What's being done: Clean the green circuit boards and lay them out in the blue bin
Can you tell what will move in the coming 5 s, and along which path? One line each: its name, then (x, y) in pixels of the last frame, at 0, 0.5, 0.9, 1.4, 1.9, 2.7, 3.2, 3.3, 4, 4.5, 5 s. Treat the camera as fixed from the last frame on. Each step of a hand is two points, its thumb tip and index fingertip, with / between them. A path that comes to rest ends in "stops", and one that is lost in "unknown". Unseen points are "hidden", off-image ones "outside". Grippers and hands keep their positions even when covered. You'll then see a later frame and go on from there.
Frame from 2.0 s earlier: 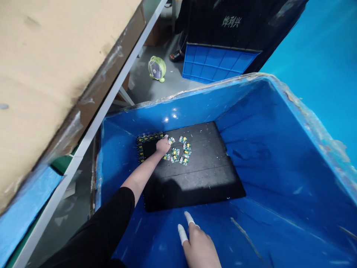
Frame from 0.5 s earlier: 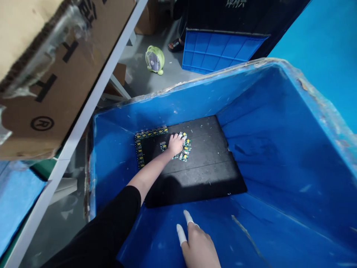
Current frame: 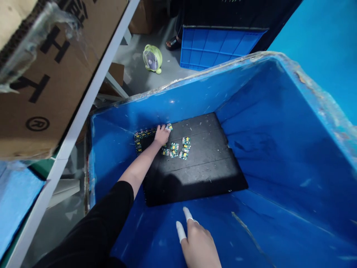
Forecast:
small green circuit board: (175, 147) (175, 147) (175, 147) (175, 147) (177, 133) (175, 126) stops
small green circuit board: (186, 141) (186, 141) (186, 141) (186, 141) (186, 141) (186, 141) (188, 132) (187, 128) (186, 128) (182, 124) (181, 124)
left hand: (171, 136)/(171, 131) (171, 137)/(171, 131) (169, 134)/(168, 128) (175, 149)/(176, 144) (176, 137)/(176, 133) (177, 133)/(177, 127) (187, 135)/(186, 129) (187, 131)/(185, 126) (187, 131)/(187, 125) (185, 132)/(184, 127) (184, 131)/(183, 125)
right hand: (189, 228)/(183, 220) (187, 225)/(183, 218) (187, 226)/(182, 220) (187, 226)/(182, 220) (189, 230)/(181, 223) (188, 229)/(180, 225) (184, 223)/(178, 216) (183, 225)/(176, 221) (173, 225)/(169, 224) (175, 224)/(170, 221) (177, 226)/(171, 223)

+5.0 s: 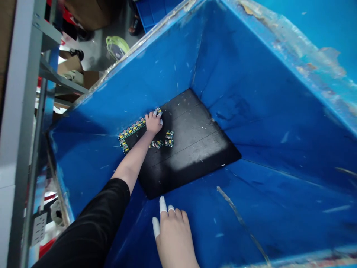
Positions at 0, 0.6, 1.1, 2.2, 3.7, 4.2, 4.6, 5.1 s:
small green circuit board: (170, 135) (170, 135) (170, 126) (165, 108) stops
small green circuit board: (169, 143) (169, 143) (169, 143) (169, 143) (175, 135) (174, 106) (169, 104) (169, 104)
left hand: (163, 119)/(161, 113) (172, 133)/(169, 130) (174, 132)/(174, 125) (164, 121)/(166, 112) (176, 147)/(177, 137) (175, 118)/(176, 108) (169, 119)/(170, 112) (157, 151)/(158, 145)
right hand: (160, 215)/(158, 213) (159, 215)/(158, 216) (160, 213)/(160, 214) (159, 215)/(160, 216) (165, 214)/(164, 213) (164, 214)/(162, 211) (164, 213)/(162, 210) (163, 211)/(165, 199)

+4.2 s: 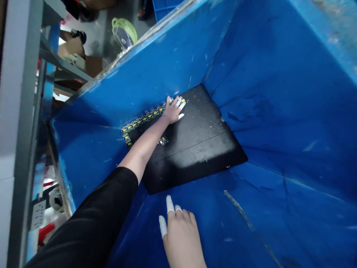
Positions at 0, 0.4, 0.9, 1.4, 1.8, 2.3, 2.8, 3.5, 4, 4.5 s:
small green circuit board: (163, 140) (163, 140) (163, 140) (167, 138) (180, 127) (190, 101) (183, 96) stops
small green circuit board: (155, 140) (155, 140) (155, 140) (155, 140) (155, 140) (155, 140) (155, 140) (156, 142) (164, 142) (168, 137)
left hand: (182, 114)/(184, 104) (176, 115)/(177, 107) (161, 147)/(162, 141) (171, 148)/(170, 140) (179, 140)/(181, 133) (189, 113)/(188, 107) (172, 113)/(173, 105) (161, 151)/(159, 143) (163, 154)/(162, 147) (167, 148)/(169, 141)
right hand: (169, 213)/(166, 209) (169, 212)/(166, 208) (169, 210)/(170, 197) (168, 209)/(170, 199) (168, 210)/(168, 196) (164, 214)/(163, 211) (165, 212)/(164, 198) (167, 210)/(169, 201) (167, 210)/(167, 205) (167, 212)/(166, 202)

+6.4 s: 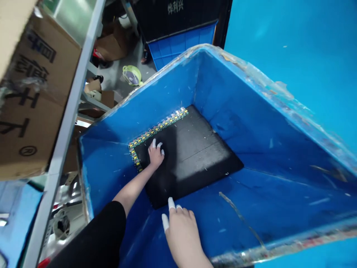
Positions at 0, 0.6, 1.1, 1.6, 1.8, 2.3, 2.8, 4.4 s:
small green circuit board: (155, 146) (159, 149) (163, 148) (180, 139) (189, 130) (198, 111) (191, 109) hidden
left hand: (165, 149)/(163, 143) (161, 155)/(159, 151) (164, 156)/(163, 151) (178, 151)/(180, 143) (187, 141)/(189, 134) (195, 122)/(196, 114) (189, 120)/(192, 111) (117, 243)/(126, 243)
right hand: (170, 213)/(170, 199) (171, 214)/(171, 209) (170, 213)/(171, 196) (171, 212)/(170, 201) (171, 215)/(166, 210) unknown

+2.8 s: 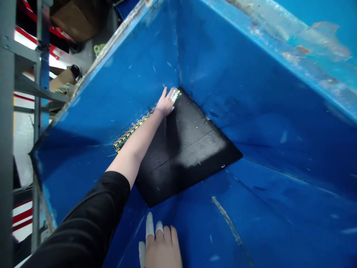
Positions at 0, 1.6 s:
left hand: (176, 106)/(179, 96) outside
right hand: (144, 240)/(145, 237) (109, 180)/(111, 171)

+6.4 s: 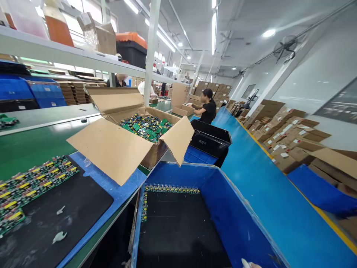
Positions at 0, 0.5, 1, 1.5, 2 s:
large blue plastic bin: (195, 221) (200, 222) (194, 213) (195, 200) (197, 198)

